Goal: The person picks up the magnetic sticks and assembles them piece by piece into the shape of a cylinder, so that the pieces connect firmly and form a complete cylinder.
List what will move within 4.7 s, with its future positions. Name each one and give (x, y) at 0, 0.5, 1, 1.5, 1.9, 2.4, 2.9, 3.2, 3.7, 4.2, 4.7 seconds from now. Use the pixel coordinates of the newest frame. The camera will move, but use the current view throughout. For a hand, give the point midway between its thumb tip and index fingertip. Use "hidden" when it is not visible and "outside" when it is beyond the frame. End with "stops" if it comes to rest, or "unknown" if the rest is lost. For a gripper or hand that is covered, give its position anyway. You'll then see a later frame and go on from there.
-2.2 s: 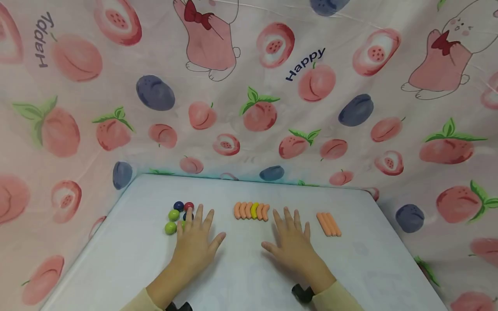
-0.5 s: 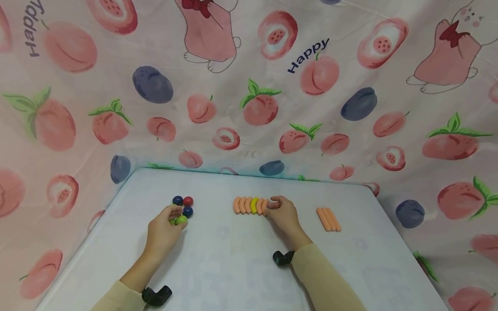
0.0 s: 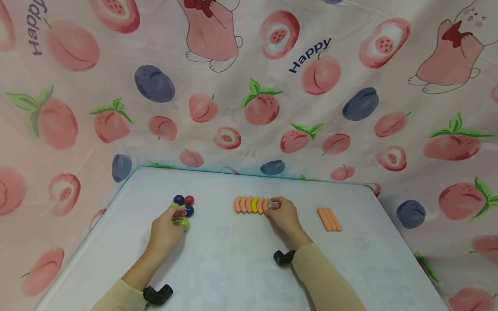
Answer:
green magnetic ball: (184, 223) (185, 224) (191, 225) (208, 233) (219, 235) (227, 239) (229, 242) (230, 242) (229, 244) (230, 245) (234, 246)
curved peach magnetic stick: (265, 206) (267, 206) (266, 215) (254, 233) (246, 244) (240, 250) (242, 252) (242, 252) (244, 252) (246, 251) (249, 247)
left hand: (188, 216) (189, 217) (196, 219) (212, 226) (222, 230) (231, 235) (233, 239) (233, 241) (232, 242) (232, 242) (237, 244)
right hand: (269, 206) (270, 210) (270, 218) (258, 234) (251, 244) (245, 247) (247, 249) (248, 249) (253, 247) (253, 247) (255, 239)

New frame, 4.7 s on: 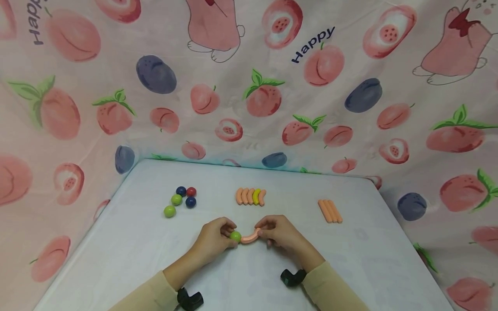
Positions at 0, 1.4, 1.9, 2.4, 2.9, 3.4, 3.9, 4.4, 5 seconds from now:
green magnetic ball: (236, 237) (242, 238) (242, 238) (242, 238) (242, 238) (242, 241) (243, 242) stops
curved peach magnetic stick: (239, 196) (240, 196) (237, 198) (233, 209) (233, 221) (232, 228) (230, 232) (230, 235) (231, 239)
left hand: (239, 235) (242, 191) (241, 194) (237, 205) (237, 217) (236, 222) (234, 226) (231, 230) (231, 234)

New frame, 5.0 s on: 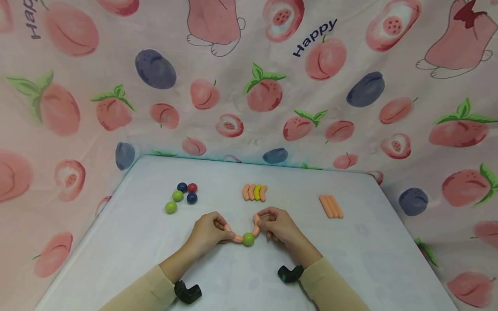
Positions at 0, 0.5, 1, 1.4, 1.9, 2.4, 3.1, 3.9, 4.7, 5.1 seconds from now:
green magnetic ball: (171, 207) (171, 207) (171, 207) (171, 207) (171, 207) (187, 206) (231, 213) (235, 213) stops
curved peach magnetic stick: (257, 226) (255, 223) (252, 218) (250, 218) (248, 218) (247, 218) (247, 219) (248, 220) (250, 220) (252, 221)
curved peach magnetic stick: (232, 235) (234, 238) (236, 239) (236, 241) stops
left hand: (232, 230) (234, 234) (223, 229) (181, 204) (175, 202) (192, 205) (233, 211) (236, 211) (193, 193) (180, 191)
right hand: (257, 219) (256, 216) (252, 213) stops

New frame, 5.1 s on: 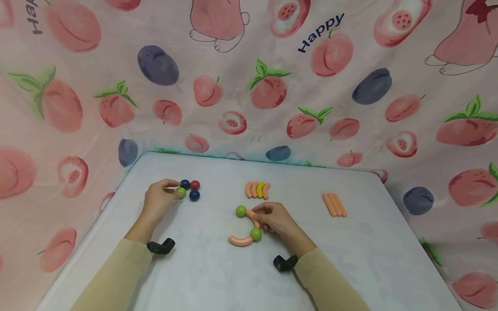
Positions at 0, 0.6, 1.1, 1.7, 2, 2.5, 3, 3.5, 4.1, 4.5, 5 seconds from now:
green magnetic ball: (241, 211) (249, 211) (249, 212) (249, 211) (252, 210) (252, 209) (253, 208) (254, 208) (255, 208) (257, 209) (260, 212)
green magnetic ball: (181, 193) (181, 197) (201, 211) (223, 224) (226, 225) (228, 225) (227, 222) (231, 224) (231, 222) (232, 219) (236, 216)
curved peach magnetic stick: (254, 219) (261, 221) (259, 218) (258, 216) (260, 215) (260, 215) (261, 214) (262, 214) (263, 218) (264, 220) (265, 225)
left hand: (183, 189) (185, 194) (204, 211) (227, 221) (230, 223) (232, 223) (230, 221) (233, 221) (234, 219) (235, 217) (239, 213)
right hand: (253, 214) (260, 216) (256, 226) (249, 239) (251, 240) (251, 237) (251, 237) (251, 237) (260, 223) (265, 216) (265, 221)

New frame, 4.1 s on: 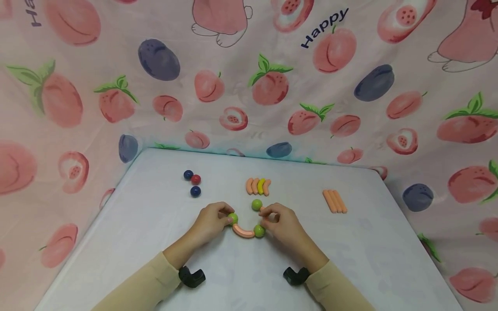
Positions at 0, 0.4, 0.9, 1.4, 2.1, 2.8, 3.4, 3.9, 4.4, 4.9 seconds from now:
green magnetic ball: (259, 231) (259, 231) (256, 234) (254, 235) (254, 235) (254, 235) (254, 235) (249, 237) stops
green magnetic ball: (257, 205) (259, 205) (261, 208) (261, 209) (261, 209) (261, 209) (261, 209) (263, 215) stops
curved peach magnetic stick: (265, 214) (266, 216) (267, 221) (266, 224) (266, 224) (266, 224) (266, 224) (263, 230) stops
curved peach magnetic stick: (266, 187) (266, 187) (266, 187) (266, 187) (269, 188) (266, 188) (249, 199) (251, 205) stops
right hand: (261, 219) (266, 213) (266, 218) (273, 194) (270, 186) (268, 188) (255, 198) (256, 203) stops

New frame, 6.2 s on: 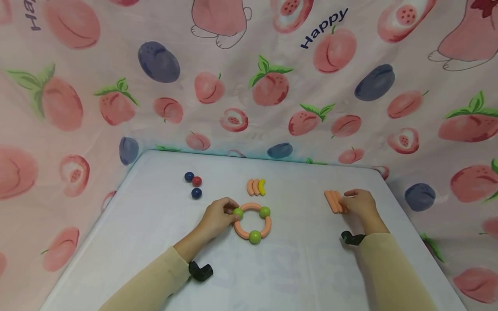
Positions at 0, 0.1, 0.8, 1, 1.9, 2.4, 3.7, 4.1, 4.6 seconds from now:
green magnetic ball: (254, 237) (255, 236) (258, 238) (261, 239) (274, 238) (277, 238) (277, 237) (275, 232) (272, 227)
green magnetic ball: (265, 212) (265, 211) (263, 212) (263, 211) (265, 212) (265, 212) (261, 215) (255, 214) (251, 213)
green magnetic ball: (238, 213) (238, 212) (237, 216) (237, 220) (246, 229) (248, 232) (247, 237) stops
curved peach magnetic stick: (268, 227) (268, 227) (268, 227) (270, 226) (275, 224) (277, 223) (274, 222) (269, 218) (265, 214)
curved peach magnetic stick: (240, 230) (240, 230) (242, 233) (244, 236) (257, 243) (261, 243) (262, 246) (263, 244) (263, 241)
curved peach magnetic stick: (251, 206) (251, 206) (249, 207) (248, 209) (251, 214) (253, 216) (246, 223) (243, 225) (241, 225)
straight peach magnetic stick: (341, 202) (341, 202) (333, 200) (318, 194) (270, 201) (269, 201) (265, 203) (258, 200) (253, 199)
straight peach magnetic stick: (336, 202) (336, 202) (327, 203) (328, 204) (328, 205) (328, 205) (325, 205) (314, 201) (283, 209)
straight peach magnetic stick: (331, 202) (331, 202) (321, 202) stops
left hand: (241, 212) (241, 212) (240, 215) (241, 218) (244, 226) (253, 212) (267, 209) (260, 208) (255, 206)
right hand: (344, 198) (344, 200) (334, 198) (319, 192) (270, 201) (282, 197) (325, 204) (315, 199) (285, 207)

